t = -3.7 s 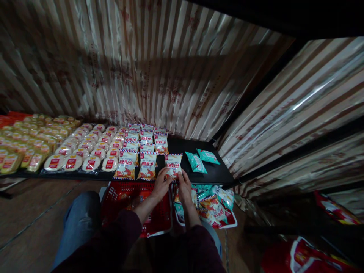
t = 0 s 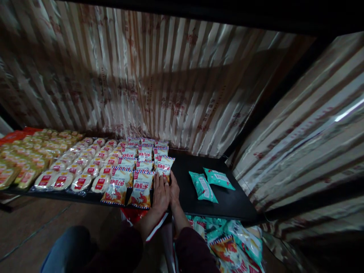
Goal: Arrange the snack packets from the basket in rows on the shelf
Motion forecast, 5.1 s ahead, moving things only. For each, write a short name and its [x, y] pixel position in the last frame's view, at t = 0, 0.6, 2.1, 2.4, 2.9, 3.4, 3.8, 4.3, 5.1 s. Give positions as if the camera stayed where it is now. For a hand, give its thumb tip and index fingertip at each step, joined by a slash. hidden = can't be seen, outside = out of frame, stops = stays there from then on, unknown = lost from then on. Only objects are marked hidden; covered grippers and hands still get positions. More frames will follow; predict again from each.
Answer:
white and orange snack packet with striped ends: [142, 189] [142, 189] [142, 189] [142, 189] [142, 189] [142, 189] [142, 189] [141, 181] [141, 184]
left hand: [166, 184]/[163, 176] [165, 186]/[164, 175] [166, 187]/[163, 175] [166, 187]/[162, 175] [165, 186]/[161, 175] [166, 189]/[166, 176] [151, 203]/[152, 188] [139, 198]/[137, 184] [144, 202]/[141, 189]
right hand: [166, 178]/[169, 171] [167, 177]/[169, 171] [167, 170]/[170, 162] [166, 172]/[169, 165] [168, 165]/[169, 162] [175, 176]/[177, 172] [160, 191]/[159, 185] [146, 187]/[151, 178] [150, 194]/[153, 185]

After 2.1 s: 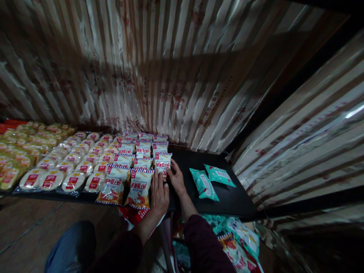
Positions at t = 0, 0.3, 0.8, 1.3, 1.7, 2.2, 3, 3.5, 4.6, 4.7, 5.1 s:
white and orange snack packet with striped ends: [139, 188] [139, 188] [139, 188] [139, 188] [139, 188] [139, 179] [140, 183] [139, 187] stops
red basket of snack packets: [219, 246] [219, 246] [219, 246] [219, 246] [219, 246] [219, 246] [219, 246] [212, 245] [206, 243] [207, 243] [198, 252]
left hand: [165, 185]/[162, 173] [165, 185]/[162, 173] [165, 184]/[161, 172] [166, 187]/[166, 174] [151, 203]/[152, 188] [138, 197]/[135, 182] [142, 202]/[139, 188] [169, 260]/[176, 243] outside outside outside
right hand: [167, 167]/[170, 158] [166, 169]/[169, 161] [168, 162]/[168, 158] [176, 174]/[177, 168] [160, 190]/[158, 183] [145, 186]/[150, 176] [149, 193]/[152, 183] [197, 232]/[194, 218] [197, 235]/[198, 226] [195, 237]/[196, 228] [187, 253]/[187, 242]

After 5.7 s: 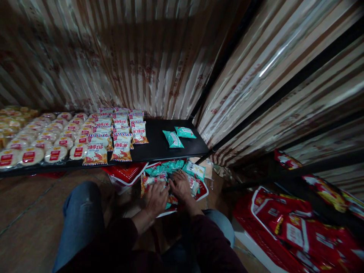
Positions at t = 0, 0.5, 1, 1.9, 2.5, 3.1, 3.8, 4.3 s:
white and orange snack packet with striped ends: [153, 184] [158, 185] [159, 185] [160, 184] [160, 187] [159, 187] stops
left hand: [165, 196]/[166, 190] [161, 188]/[157, 177] [169, 203]/[166, 185] [163, 195]/[166, 182] [162, 197]/[164, 183] [163, 197]/[164, 182] [160, 197]/[160, 184] [162, 198]/[160, 184]
right hand: [170, 180]/[169, 176] [188, 171]/[194, 168] unknown

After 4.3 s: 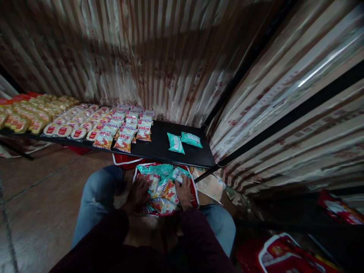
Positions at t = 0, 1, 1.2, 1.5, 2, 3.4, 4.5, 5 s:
white and orange snack packet with striped ends: [148, 184] [149, 184] [149, 185] [148, 183] [136, 173] [140, 175] [143, 176] [144, 176]
red basket of snack packets: [165, 190] [164, 190] [164, 190] [162, 190] [150, 184] [152, 182] stops
left hand: [150, 195]/[152, 181] [146, 193]/[152, 180] [147, 194]/[152, 180] [146, 192]/[150, 179] [138, 182]/[139, 169] [141, 182]/[142, 169] [136, 174]/[136, 168] [138, 175]/[135, 167]
right hand: [177, 181]/[181, 175] [178, 180]/[182, 176] [178, 181]/[182, 176] [177, 182]/[181, 178] [164, 178]/[169, 174] [168, 172]/[171, 168] [156, 175]/[159, 169] [151, 174]/[155, 169]

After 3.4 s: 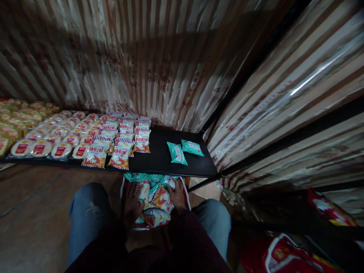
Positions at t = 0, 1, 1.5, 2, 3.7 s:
white and orange snack packet with striped ends: [140, 193] [144, 194] [145, 195] [150, 189] [156, 186]
left hand: [142, 200]/[142, 186] [136, 193]/[136, 186] [139, 195]/[135, 186] [141, 186]/[139, 187] [150, 190]/[150, 192]
right hand: [170, 185]/[173, 180] [159, 193]/[161, 184] [153, 192]/[157, 184] [159, 181]/[157, 178] unknown

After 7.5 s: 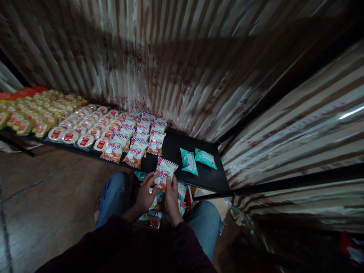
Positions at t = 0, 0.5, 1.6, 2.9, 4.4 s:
white and orange snack packet with striped ends: [163, 174] [160, 161] [155, 153] stops
left hand: [156, 185]/[159, 176] [152, 170]/[154, 160] [153, 167]/[155, 156] [145, 165]/[147, 155] [135, 157]/[132, 148]

